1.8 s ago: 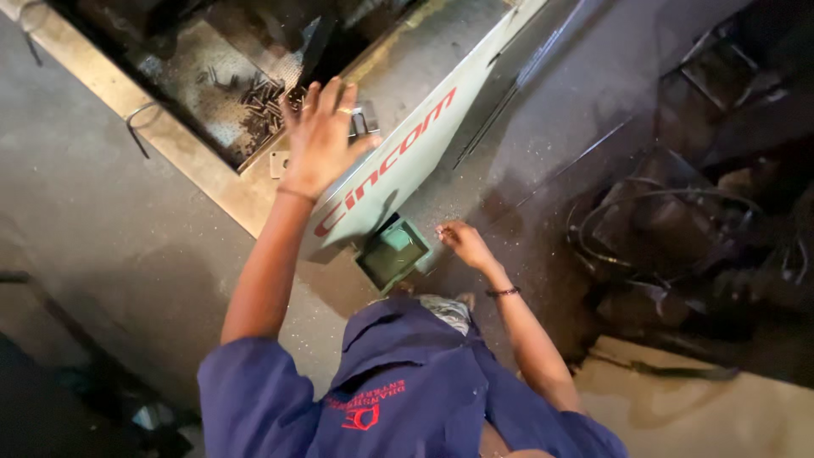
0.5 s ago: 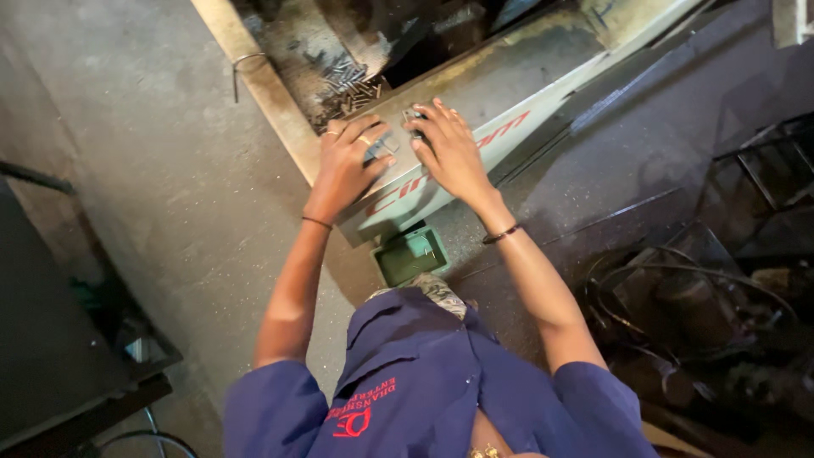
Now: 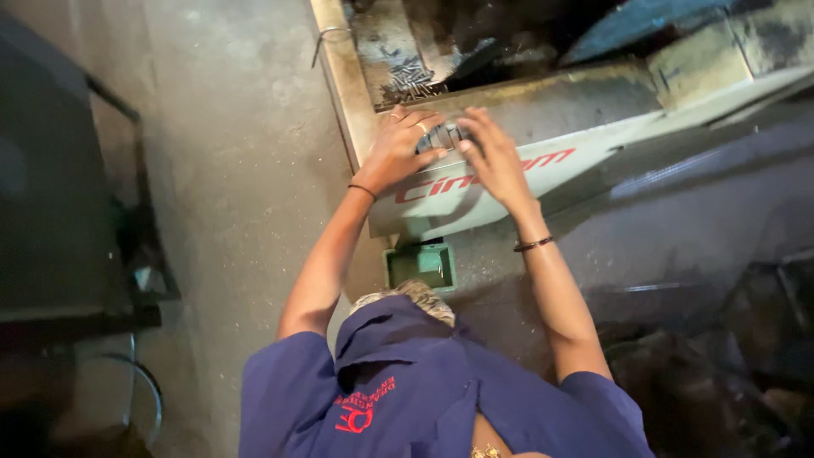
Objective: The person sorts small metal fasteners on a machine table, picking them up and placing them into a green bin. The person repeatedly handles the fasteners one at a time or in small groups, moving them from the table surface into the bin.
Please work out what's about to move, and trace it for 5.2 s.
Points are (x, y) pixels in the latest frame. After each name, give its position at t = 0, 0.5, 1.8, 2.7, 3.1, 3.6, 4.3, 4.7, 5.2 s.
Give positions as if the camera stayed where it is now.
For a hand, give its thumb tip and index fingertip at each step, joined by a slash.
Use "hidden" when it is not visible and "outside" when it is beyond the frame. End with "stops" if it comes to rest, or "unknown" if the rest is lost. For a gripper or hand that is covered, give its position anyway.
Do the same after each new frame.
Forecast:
left hand: (445, 155)/(443, 119) (434, 148)/(420, 114) (420, 111)/(390, 81) (411, 110)/(385, 80) (411, 108)/(386, 79) (410, 107)/(387, 77) (408, 120)/(387, 91) (407, 126)/(387, 97) (406, 127)/(390, 97)
right hand: (465, 147)/(463, 126) (486, 124)/(484, 104) (463, 75)/(465, 64) (465, 81)/(457, 67) (469, 79)/(461, 63) (476, 78)/(469, 61) (484, 87)/(483, 72) (485, 93)/(482, 79) (485, 95)/(483, 79)

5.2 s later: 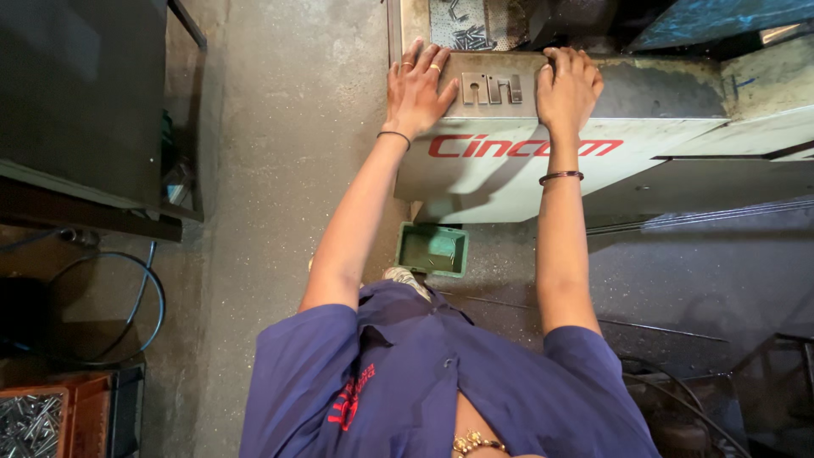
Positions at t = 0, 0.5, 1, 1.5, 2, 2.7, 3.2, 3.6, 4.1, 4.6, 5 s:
left hand: (455, 82)/(445, 48) (452, 86)/(456, 49) (445, 91)/(465, 73) (445, 92)/(464, 74) (449, 79)/(452, 63) (457, 45)/(453, 43) (474, 77)/(459, 64) (463, 62)/(455, 63) stops

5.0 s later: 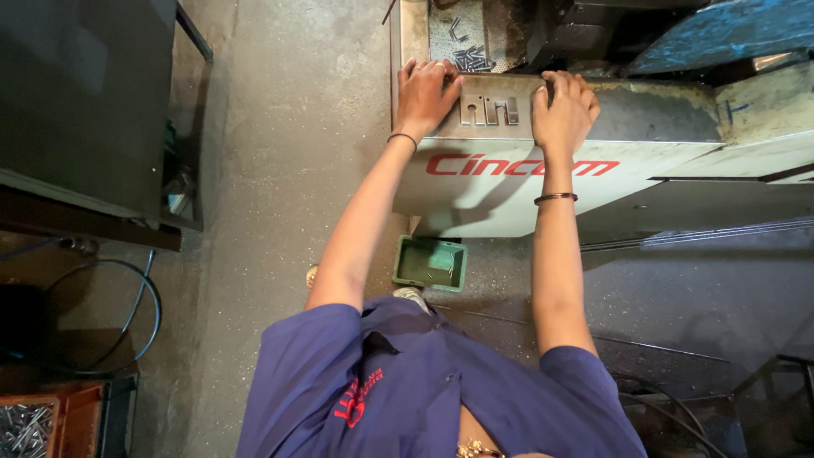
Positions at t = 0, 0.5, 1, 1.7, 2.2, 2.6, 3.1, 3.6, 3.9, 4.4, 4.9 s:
left hand: (462, 78)/(452, 80) (460, 75)/(455, 77) (458, 74)/(455, 75) (459, 74)/(455, 75) (459, 74)/(455, 75) (459, 74)/(456, 71) (467, 90)/(466, 80) (463, 90)/(460, 65) (454, 65)/(452, 52) (457, 63)/(449, 48) (458, 64)/(455, 52)
right hand: (539, 83)/(545, 68) (540, 84)/(546, 69) (541, 85)/(547, 71) (542, 87)/(548, 72) (542, 87)/(548, 72) (541, 81)/(547, 69) (542, 83)/(549, 71) (503, 72)/(507, 54) (458, 80)/(462, 52) (457, 79)/(459, 54) (463, 77)/(463, 53)

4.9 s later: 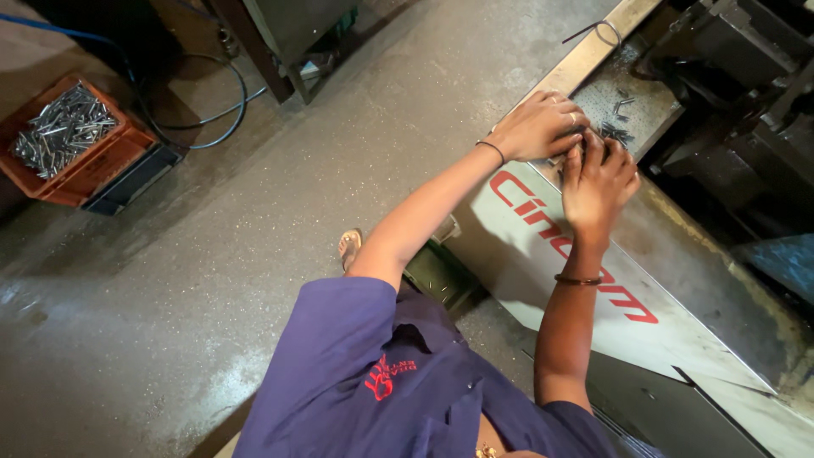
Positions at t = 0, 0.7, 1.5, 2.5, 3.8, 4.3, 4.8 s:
H-shaped metal snap gauge: (567, 185) (567, 185) (567, 185) (577, 168) (584, 169) (588, 167) (592, 167)
left hand: (577, 138)/(584, 127) (574, 130)/(582, 125) (578, 135)/(582, 127) (564, 154)/(573, 140) (565, 160)/(578, 140) (566, 165)/(589, 127) (564, 165)/(593, 128)
right hand: (572, 152)/(591, 133) (572, 152)/(591, 134) (584, 156)/(595, 137) (592, 170)/(591, 151) (595, 170)/(591, 150) (587, 177)/(589, 142) (584, 186)/(592, 136)

